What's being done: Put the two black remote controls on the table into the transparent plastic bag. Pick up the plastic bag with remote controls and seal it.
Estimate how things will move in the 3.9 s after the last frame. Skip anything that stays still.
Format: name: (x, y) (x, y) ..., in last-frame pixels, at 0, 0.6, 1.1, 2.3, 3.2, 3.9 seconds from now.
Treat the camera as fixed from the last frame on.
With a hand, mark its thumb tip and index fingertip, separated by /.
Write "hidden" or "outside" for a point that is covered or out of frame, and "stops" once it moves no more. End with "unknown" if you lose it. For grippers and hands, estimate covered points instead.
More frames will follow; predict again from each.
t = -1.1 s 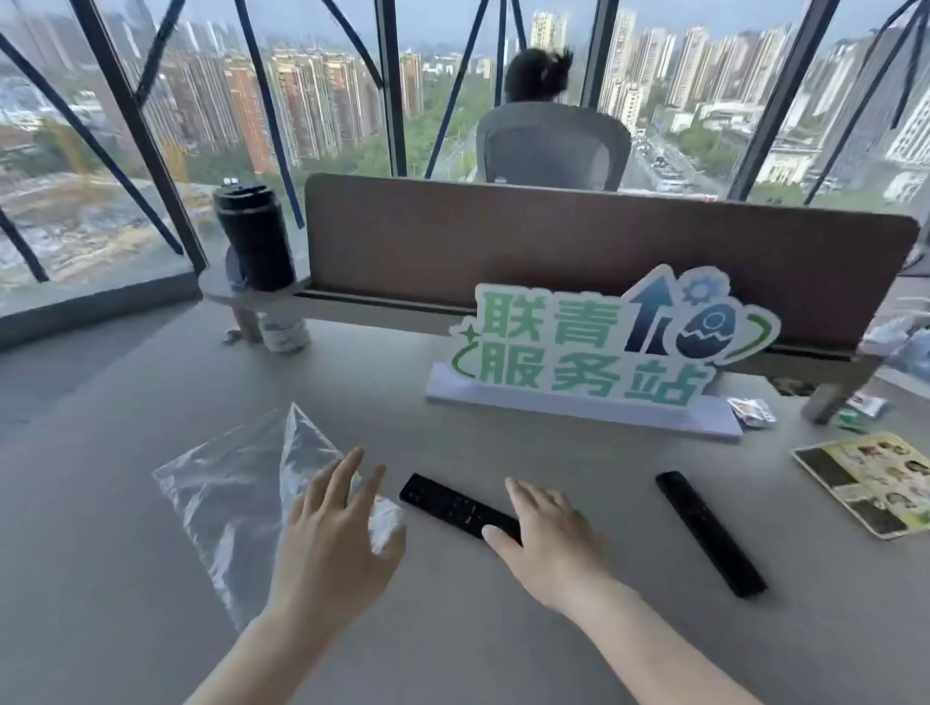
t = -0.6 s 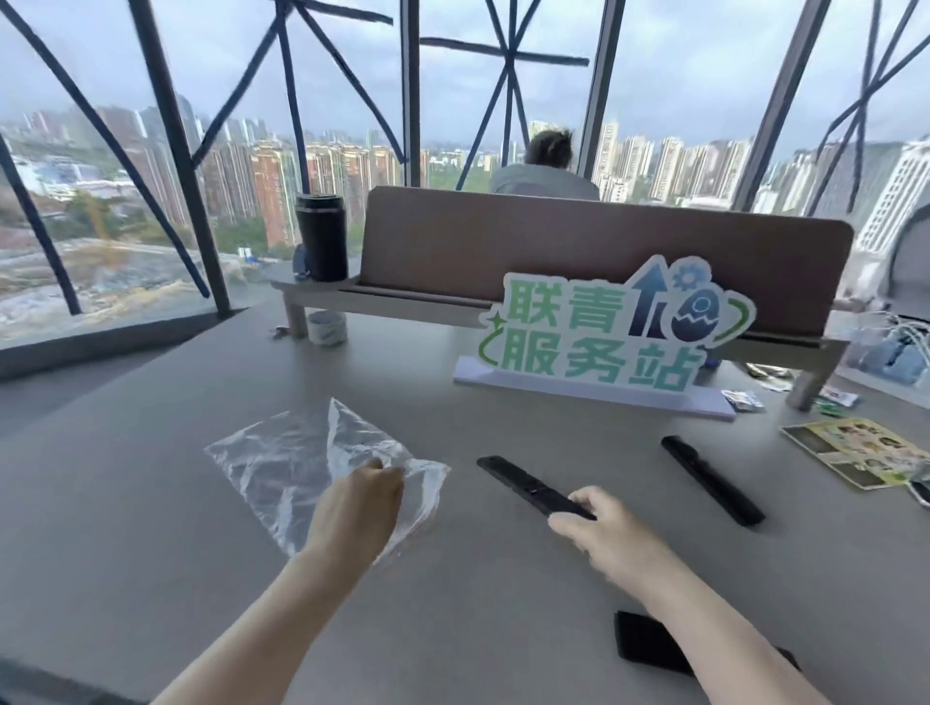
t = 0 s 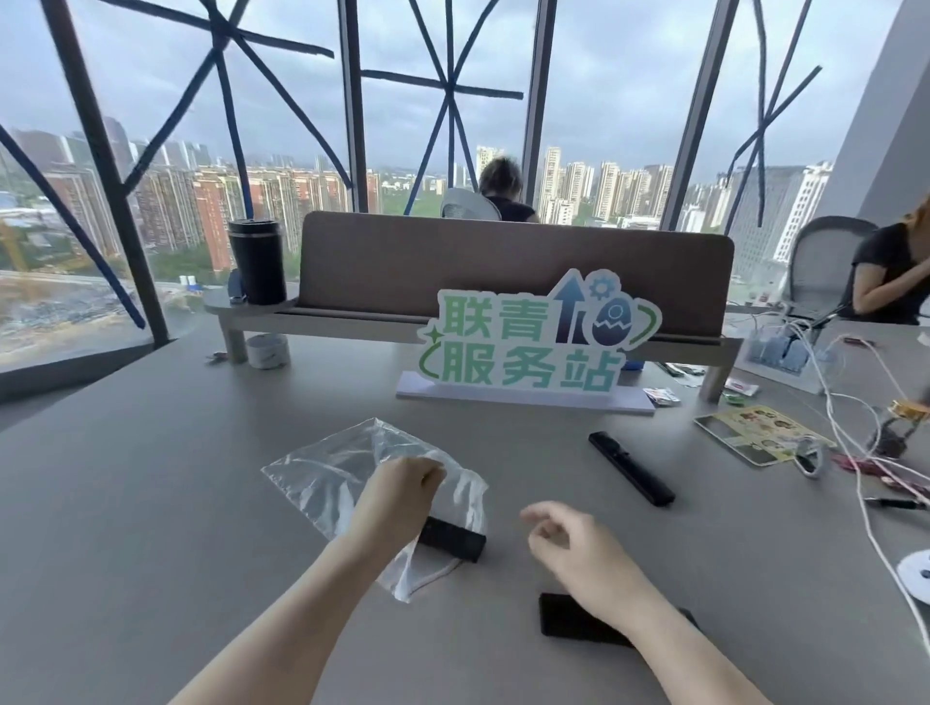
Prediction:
transparent plastic zip bag: (375, 497) (464, 507) (468, 506) (465, 518) (550, 442) (620, 487)
black remote control: (607, 621) (663, 607) (532, 535) hidden hidden hidden
left hand: (434, 468)/(416, 496) (545, 472)/(539, 505) (545, 468)/(539, 498) (530, 486)/(540, 496) (461, 341)/(458, 334) (552, 351)/(553, 355)
right hand: (528, 535)/(517, 516) (708, 589)/(714, 614) (657, 532)/(643, 542) (604, 523)/(592, 520) (638, 330)/(629, 336) (627, 349)/(623, 325)

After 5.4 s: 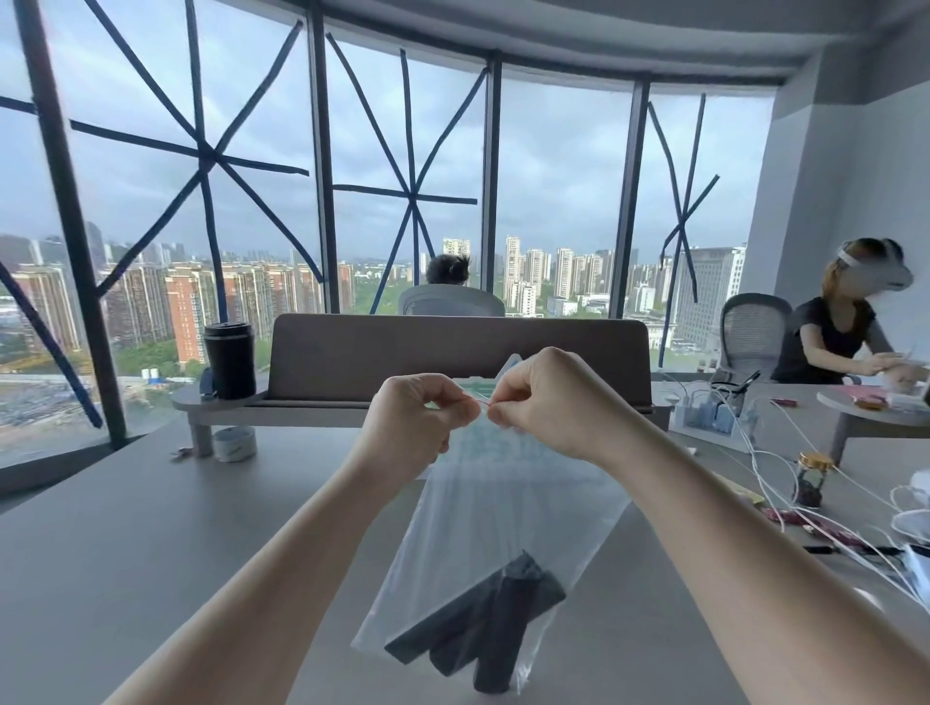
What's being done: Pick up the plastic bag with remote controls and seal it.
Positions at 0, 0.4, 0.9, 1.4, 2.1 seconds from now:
transparent plastic zip bag: (487, 541) (479, 535) (430, 515) (414, 512) (274, 422)
left hand: (477, 406)/(474, 416) (456, 398)/(455, 406) (380, 384)/(379, 390) (338, 382)/(333, 386) (199, 381)/(206, 375)
right hand: (485, 409)/(494, 422) (489, 408)/(499, 426) (525, 425)/(526, 438) (524, 401)/(537, 419) (343, 373)/(335, 386)

